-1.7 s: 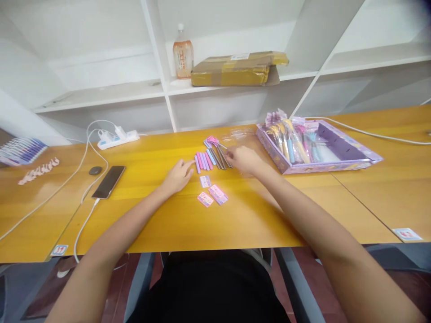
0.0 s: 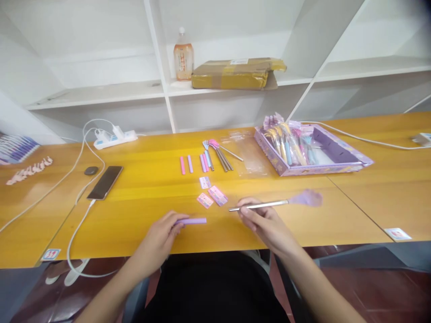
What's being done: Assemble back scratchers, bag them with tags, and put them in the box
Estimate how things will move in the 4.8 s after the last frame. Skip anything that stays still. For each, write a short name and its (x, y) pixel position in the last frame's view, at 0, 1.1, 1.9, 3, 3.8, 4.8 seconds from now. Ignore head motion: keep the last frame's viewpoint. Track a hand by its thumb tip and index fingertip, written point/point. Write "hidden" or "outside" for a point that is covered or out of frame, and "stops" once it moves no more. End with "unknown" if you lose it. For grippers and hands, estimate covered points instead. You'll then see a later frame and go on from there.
purple handle sleeve: (193, 221) (199, 224) (203, 229) (202, 232) (203, 231) (194, 219)
metal rod with purple claw: (276, 203) (254, 216) (254, 223) (241, 230) (240, 231) (224, 216)
left hand: (183, 223)/(190, 221) (189, 226)/(195, 227) (192, 230)/(197, 233) (194, 233)/(199, 237) (196, 234)/(200, 236) (186, 224)/(188, 217)
right hand: (242, 206)/(237, 207) (235, 215)/(227, 219) (269, 204)/(238, 206) (240, 215)/(215, 206) (236, 216)/(212, 208) (234, 217)/(229, 215)

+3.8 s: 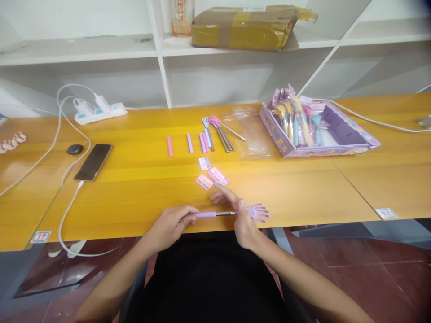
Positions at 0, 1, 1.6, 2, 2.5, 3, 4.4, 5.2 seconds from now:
purple handle sleeve: (203, 214) (193, 202) (124, 178) (131, 182) (184, 189) (197, 198) (131, 187) (194, 193)
metal rod with purple claw: (241, 213) (225, 199) (240, 173) (238, 177) (227, 185) (220, 196) (237, 183) (217, 193)
left hand: (194, 216)/(198, 217) (184, 206)/(186, 200) (118, 181)/(119, 181) (116, 188)/(127, 182) (172, 197)/(185, 188) (184, 201)/(195, 194) (116, 191)/(129, 185) (185, 200)/(193, 195)
right hand: (237, 198)/(211, 190) (236, 199)/(231, 198) (319, 167)/(324, 175) (316, 173)/(318, 174) (253, 184)/(245, 184) (230, 197)/(222, 196) (316, 179)/(318, 183) (227, 194)/(222, 197)

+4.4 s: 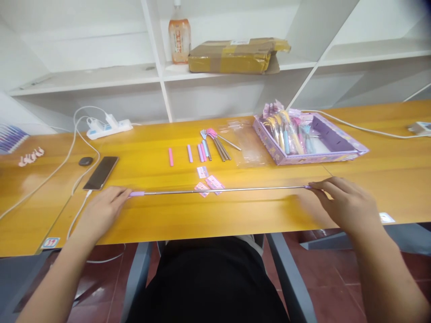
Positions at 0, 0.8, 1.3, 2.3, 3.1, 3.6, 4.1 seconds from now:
purple handle sleeve: (135, 194) (193, 200) (190, 207) (135, 202) (192, 209) (192, 214) (191, 215)
metal rod with purple claw: (232, 189) (214, 199) (209, 206) (226, 197) (210, 208) (215, 209) (213, 211)
left hand: (121, 198)/(133, 192) (184, 206)/(192, 201) (190, 210)/(190, 207) (134, 204)/(136, 200) (190, 213)/(190, 211) (192, 216)/(194, 213) (191, 218)/(194, 214)
right hand: (309, 185)/(311, 188) (223, 199)/(219, 202) (219, 205)/(215, 205) (301, 194)/(302, 194) (222, 206)/(221, 211) (228, 193)/(225, 191) (256, 147)/(257, 147)

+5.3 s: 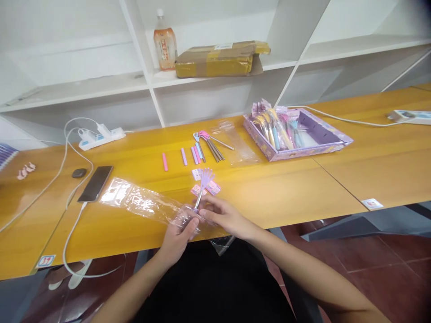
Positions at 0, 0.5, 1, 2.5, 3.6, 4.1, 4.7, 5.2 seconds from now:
purple handle sleeve: (189, 220) (241, 217) (237, 214) (187, 217) (183, 217) (194, 223) (203, 245) (200, 257)
metal rod with purple claw: (201, 190) (226, 189) (211, 211) (153, 205) (155, 201) (170, 196) (189, 206) (192, 219)
clear plastic bag: (152, 205) (138, 205) (138, 207) (158, 209) (159, 206) (173, 203) (190, 215) (195, 230)
left hand: (197, 218)/(200, 224) (174, 201)/(180, 200) (179, 204)/(184, 203) (184, 211)/(191, 214) (195, 220)/(203, 225) (208, 235)/(204, 234) (191, 217)/(194, 215) (183, 191)/(181, 202)
right hand: (201, 210)/(198, 208) (232, 205)/(231, 205) (231, 215)/(226, 215) (199, 212)/(198, 203) (202, 223)/(199, 223) (198, 224)/(203, 222) (210, 253)/(213, 253) (212, 185)/(217, 187)

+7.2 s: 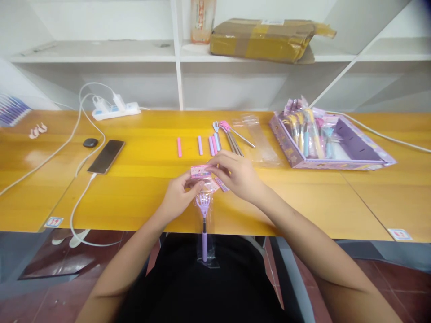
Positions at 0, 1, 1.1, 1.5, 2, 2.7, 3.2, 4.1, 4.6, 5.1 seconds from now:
purple handle sleeve: (205, 247) (205, 248) (205, 248) (205, 247) (204, 247) (205, 248) (206, 248) (214, 235) (304, 166) (314, 149)
metal rod with purple claw: (204, 211) (204, 213) (204, 213) (205, 213) (203, 212) (206, 213) (206, 213) (208, 200) (314, 123) (309, 129)
clear plastic bag: (205, 220) (205, 222) (205, 222) (205, 222) (204, 223) (206, 223) (207, 223) (209, 211) (312, 125) (309, 128)
pink and purple paper tag: (201, 171) (200, 177) (200, 178) (198, 181) (199, 183) (203, 183) (206, 182) (199, 168) (320, 73) (303, 108)
left hand: (204, 183)/(206, 174) (204, 182)/(205, 177) (205, 183)/(205, 180) (206, 184)/(207, 180) (206, 185)/(207, 184) (204, 191)/(208, 178) (205, 186)/(203, 178) (208, 191)/(204, 177) (203, 184)/(205, 178) (203, 186)/(206, 181)
right hand: (209, 167)/(208, 170) (208, 177)/(200, 173) (208, 176)/(202, 174) (207, 182)/(204, 181) (211, 188)/(205, 187) (211, 193)/(204, 190) (208, 186)/(216, 191) (210, 225)/(213, 219) (306, 159)/(321, 131) (310, 140)/(309, 134)

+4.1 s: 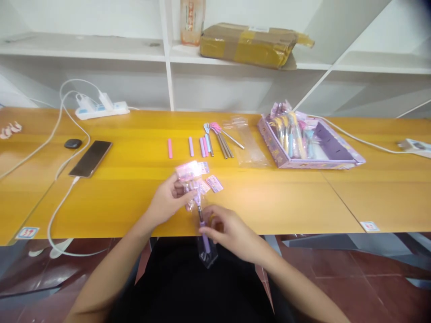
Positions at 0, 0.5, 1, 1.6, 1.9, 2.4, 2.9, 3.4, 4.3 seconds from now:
purple handle sleeve: (205, 238) (289, 166) (298, 150) hidden hidden hidden hidden hidden hidden
metal rod with purple claw: (199, 202) (297, 126) (293, 131) hidden hidden hidden hidden hidden hidden
clear plastic bag: (200, 214) (296, 128) (293, 130) (296, 133) stops
pink and purple paper tag: (190, 170) (301, 79) (287, 111) (285, 108) stops
pink handle sleeve: (170, 148) (170, 148) (170, 148) (171, 150) (178, 153) (179, 142) (183, 143) (187, 147) (191, 149)
metal rod with pink claw: (228, 135) (228, 135) (228, 135) (228, 135) (227, 133) (242, 106) (230, 115) (220, 132) (225, 135)
left hand: (198, 193)/(195, 179) (193, 187)/(196, 179) (194, 188)/(197, 182) (172, 137)/(169, 143) (179, 151)/(176, 151) (179, 148)/(178, 145) (184, 149)/(186, 150) (187, 153)/(194, 150) (188, 154)/(195, 151)
right hand: (201, 227)/(204, 221) (290, 160)/(303, 133) (294, 142)/(293, 136) (231, 124)/(232, 130) (224, 135)/(226, 138) (238, 115)/(234, 125) (226, 123)/(225, 134) (214, 141)/(211, 147) (219, 142)/(214, 147)

